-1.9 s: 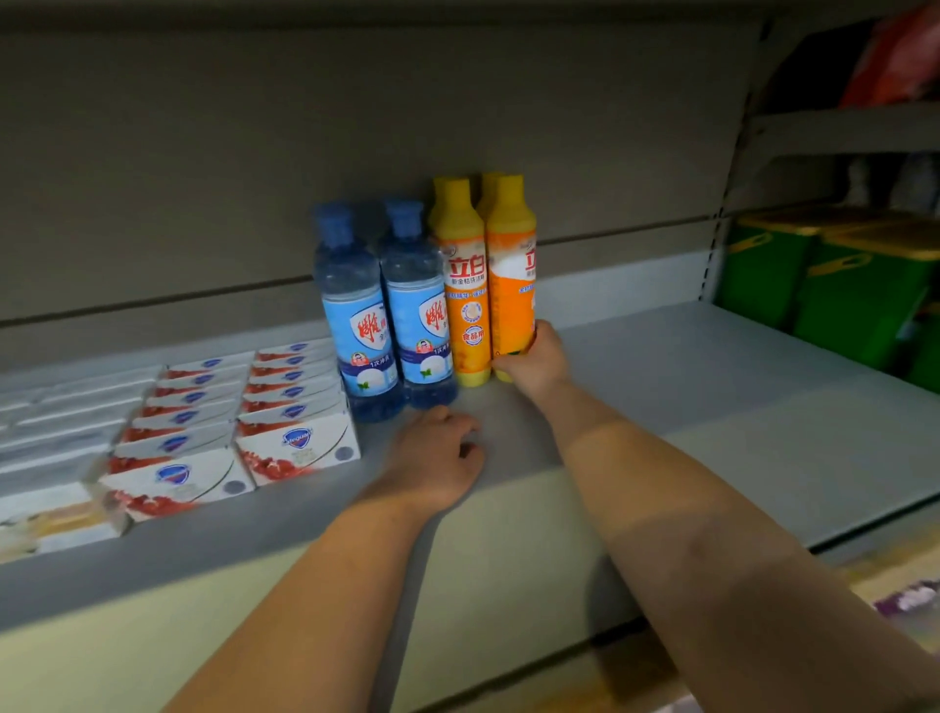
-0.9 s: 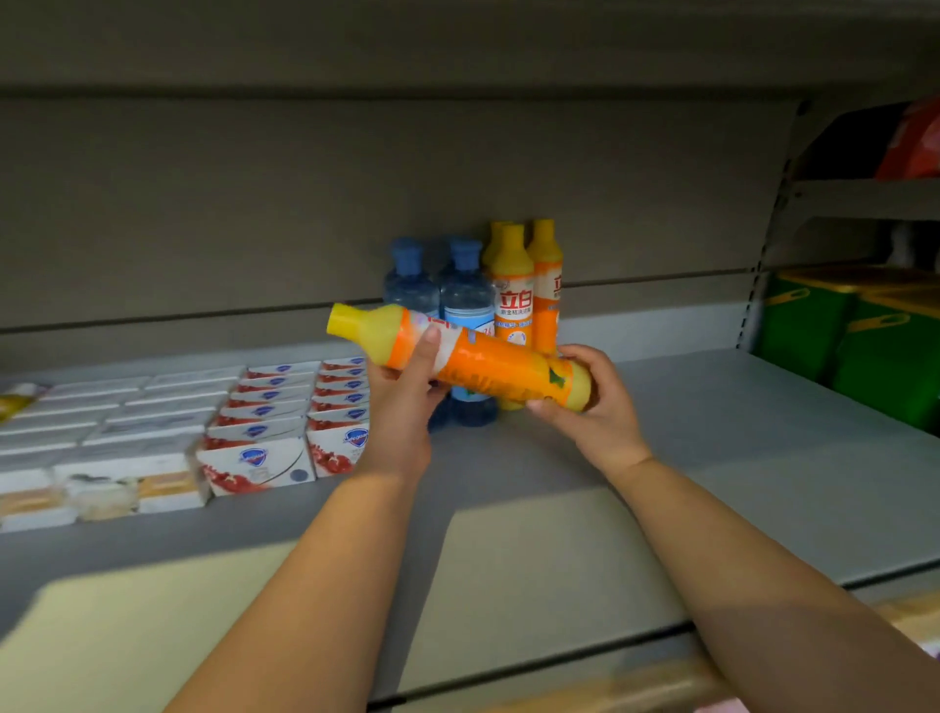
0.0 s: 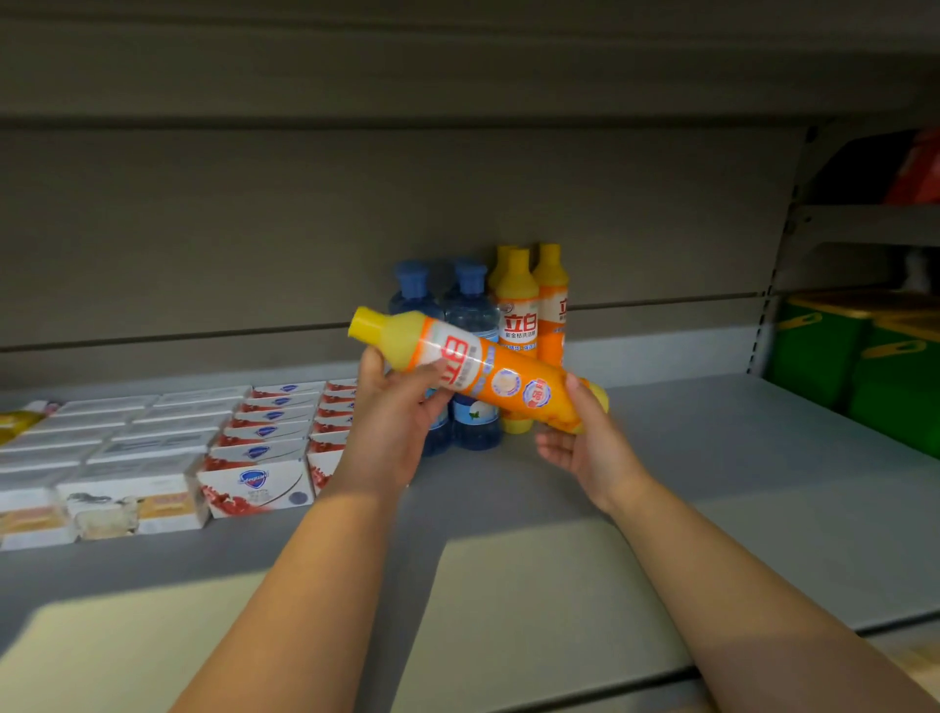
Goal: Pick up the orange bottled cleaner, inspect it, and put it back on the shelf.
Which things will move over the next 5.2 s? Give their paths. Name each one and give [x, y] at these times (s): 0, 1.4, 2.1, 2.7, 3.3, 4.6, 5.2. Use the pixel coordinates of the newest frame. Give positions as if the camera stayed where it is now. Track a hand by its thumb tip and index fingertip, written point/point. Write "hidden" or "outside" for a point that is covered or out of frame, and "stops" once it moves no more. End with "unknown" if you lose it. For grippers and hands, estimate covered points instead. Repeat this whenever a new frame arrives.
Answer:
orange cleaner bottle with yellow cap: [482, 368] [475, 393] [482, 354] [546, 415] [503, 381] [614, 346] [627, 320]
left hand: [445, 360]/[425, 328] [433, 372]/[411, 362] [419, 349]/[392, 329] [595, 452]/[563, 367] [488, 347]/[443, 299] [514, 480]/[502, 451] [511, 483]/[504, 449]
right hand: [563, 378]/[546, 390] [553, 409]/[546, 396] [557, 371]/[568, 341] [507, 427]/[474, 451] [539, 419]/[523, 484] [561, 403]/[611, 372] [594, 372]/[635, 347]

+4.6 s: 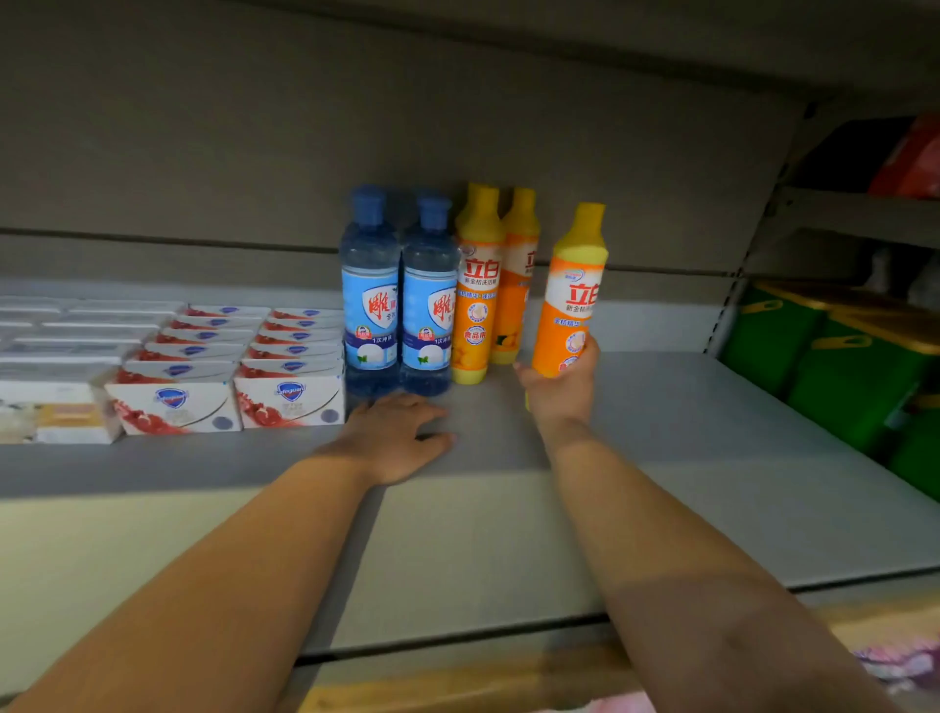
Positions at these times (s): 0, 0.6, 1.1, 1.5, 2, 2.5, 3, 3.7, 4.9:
orange cleaner bottle with yellow cap: [570, 301] [591, 283] [602, 282] stops
orange cleaner bottle with yellow cap: [515, 279] [515, 279] [515, 279] [515, 275] [538, 301] [461, 350] [443, 338] [439, 325] [439, 350]
left hand: [454, 429]/[448, 400] [451, 432]/[450, 398] [453, 430]/[452, 398] [455, 432]/[453, 399] [452, 421]/[449, 390] [409, 296]/[420, 278] [386, 322]/[394, 291] [396, 311]/[373, 278] [367, 304]/[405, 317]
right hand: [513, 359]/[568, 333] [555, 334]/[599, 313] [576, 325]/[625, 316] [484, 326]/[522, 303] [501, 365]/[544, 347] [502, 389]/[548, 344] [517, 348]/[539, 349] [531, 343]/[513, 376] [461, 390]/[540, 330]

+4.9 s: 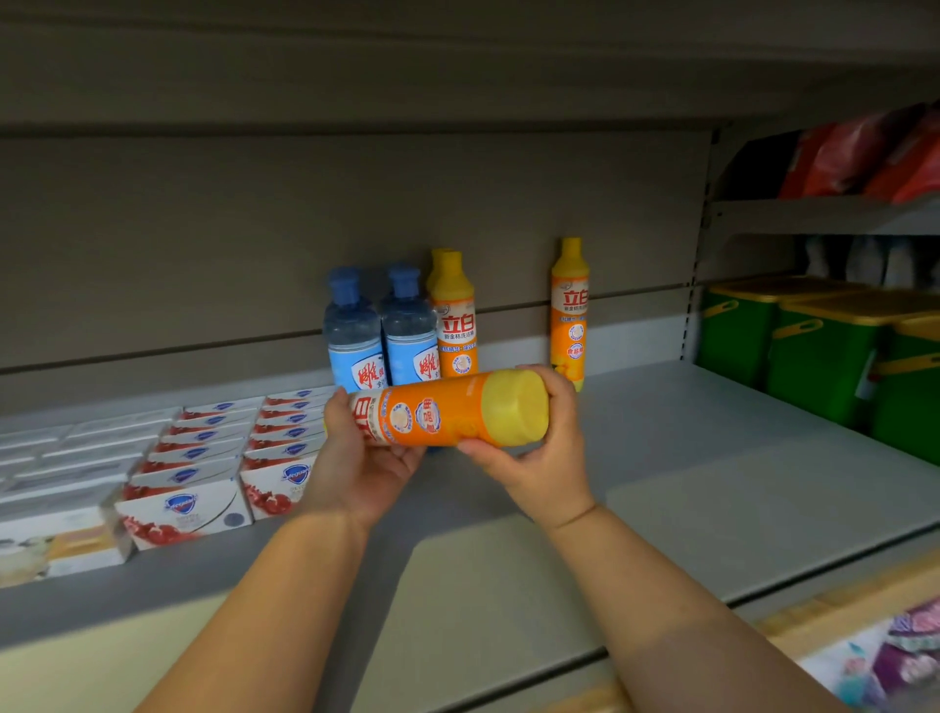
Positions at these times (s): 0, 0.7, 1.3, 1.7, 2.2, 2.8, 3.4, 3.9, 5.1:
orange cleaner bottle with yellow cap: [433, 412] [477, 394] [419, 382] [536, 447] [432, 373] [404, 378] [387, 389] [413, 409] [592, 332]
left hand: [358, 376]/[395, 381] [475, 397]/[433, 309] [380, 347]/[340, 312] [584, 497]/[565, 383] [343, 370]/[392, 367] [369, 354]/[341, 317] [337, 339]/[336, 313] [397, 364]/[362, 305] [469, 487]/[474, 459]
right hand: [460, 442]/[520, 373] [502, 408]/[460, 442] [515, 387]/[489, 435] unknown

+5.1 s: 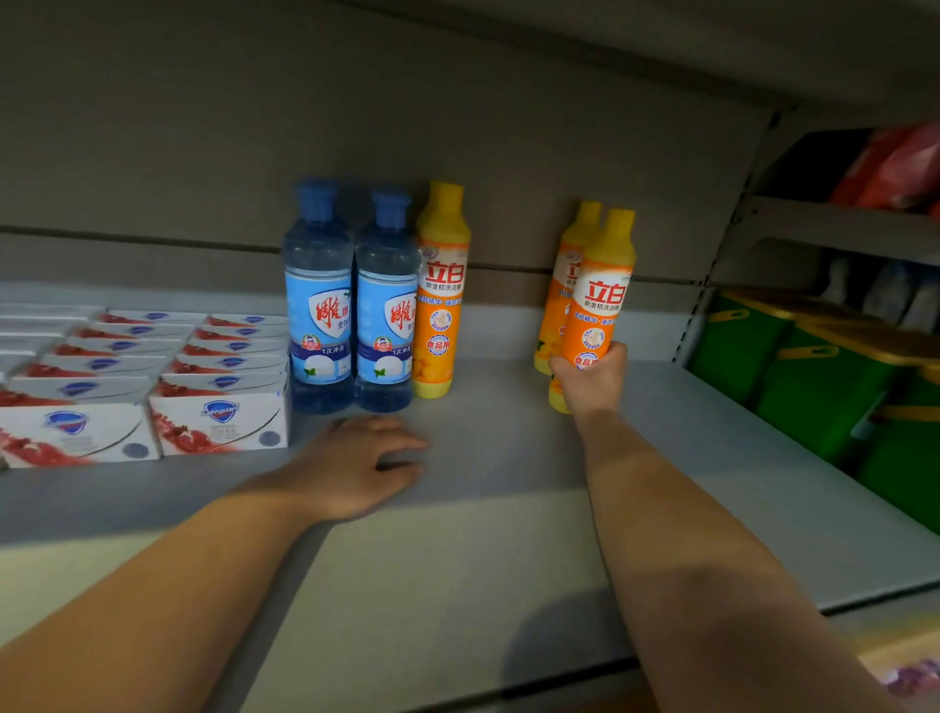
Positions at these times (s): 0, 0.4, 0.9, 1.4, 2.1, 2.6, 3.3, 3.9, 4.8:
orange cleaner bottle with yellow cap: [439, 293] [439, 293] [439, 293] [441, 292] [355, 361] [287, 346] [344, 352] [349, 345] [333, 327]
left hand: [422, 459]/[434, 428] [421, 461]/[437, 428] [422, 458]/[437, 427] [424, 457]/[435, 428] [402, 358]/[376, 314] [304, 294]/[329, 291] [323, 301]/[317, 300] [323, 297]/[296, 265] [326, 295]/[270, 239]
right hand: [547, 357]/[592, 342] [554, 345]/[593, 332] [507, 346]/[541, 322] [410, 379]/[444, 350] [395, 444]/[424, 382] [448, 386]/[482, 339] [479, 360]/[498, 345] [470, 358]/[484, 353] [496, 346]/[461, 371]

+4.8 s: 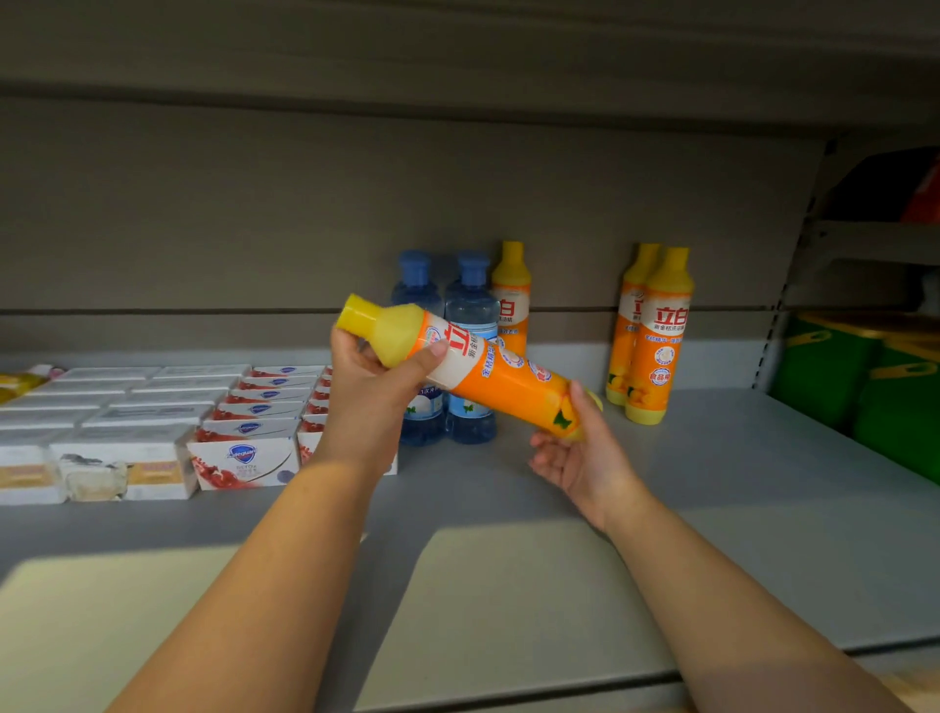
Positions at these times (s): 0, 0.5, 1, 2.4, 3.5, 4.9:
orange cleaner bottle with yellow cap: [473, 369] [464, 402] [463, 356] [440, 414] [513, 394] [591, 326]
left hand: [439, 345]/[395, 306] [404, 358]/[441, 362] [418, 341]/[376, 314] [413, 328]/[412, 352] [444, 358]/[472, 379] [493, 471]/[495, 445]
right hand: [574, 379]/[543, 404] [459, 452]/[543, 360] [551, 385]/[561, 369] [518, 414]/[478, 512] [491, 452]/[518, 401] [572, 377]/[613, 362]

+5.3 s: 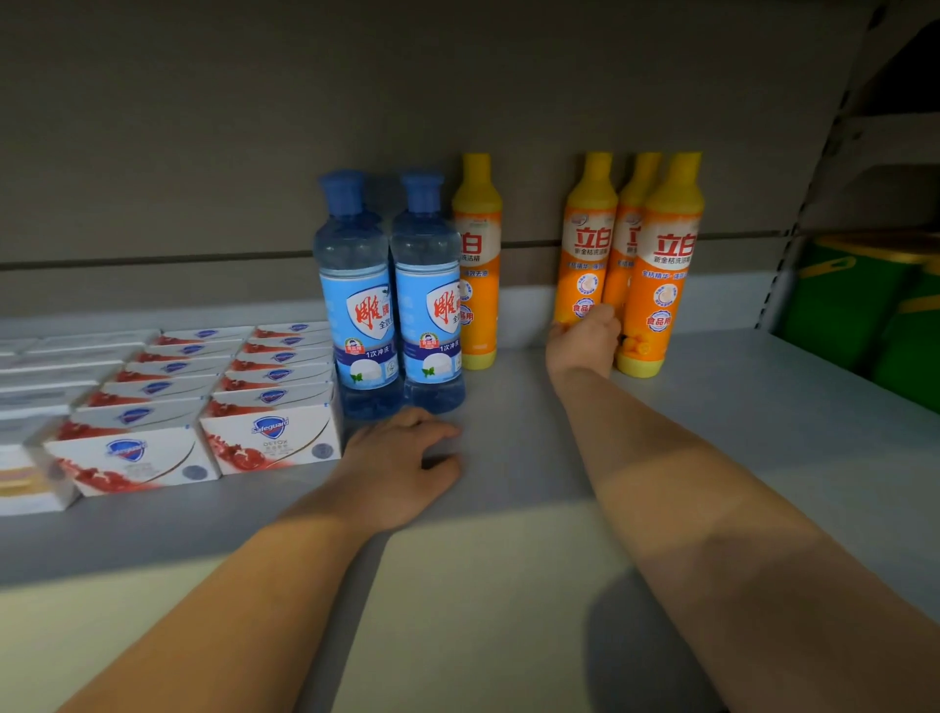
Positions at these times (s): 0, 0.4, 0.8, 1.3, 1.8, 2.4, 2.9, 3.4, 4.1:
orange cleaner bottle with yellow cap: [477, 263] [478, 263] [509, 287] [532, 320] [408, 362] [452, 342] [425, 343] [434, 342] [439, 330]
left hand: [460, 448]/[463, 414] [462, 448]/[464, 412] [456, 449]/[460, 417] [458, 406]/[448, 371] [373, 324]/[357, 309] [379, 338]/[365, 247] [315, 279]/[332, 282] [381, 316]/[350, 258] [371, 299]/[337, 200]
right hand: [561, 321]/[599, 310] [450, 341]/[474, 304] [482, 374]/[512, 342] [474, 441]/[526, 380] [471, 453]/[513, 362] [608, 333]/[595, 340] [485, 406]/[566, 316] [570, 338]/[554, 355] [552, 354]/[517, 399]

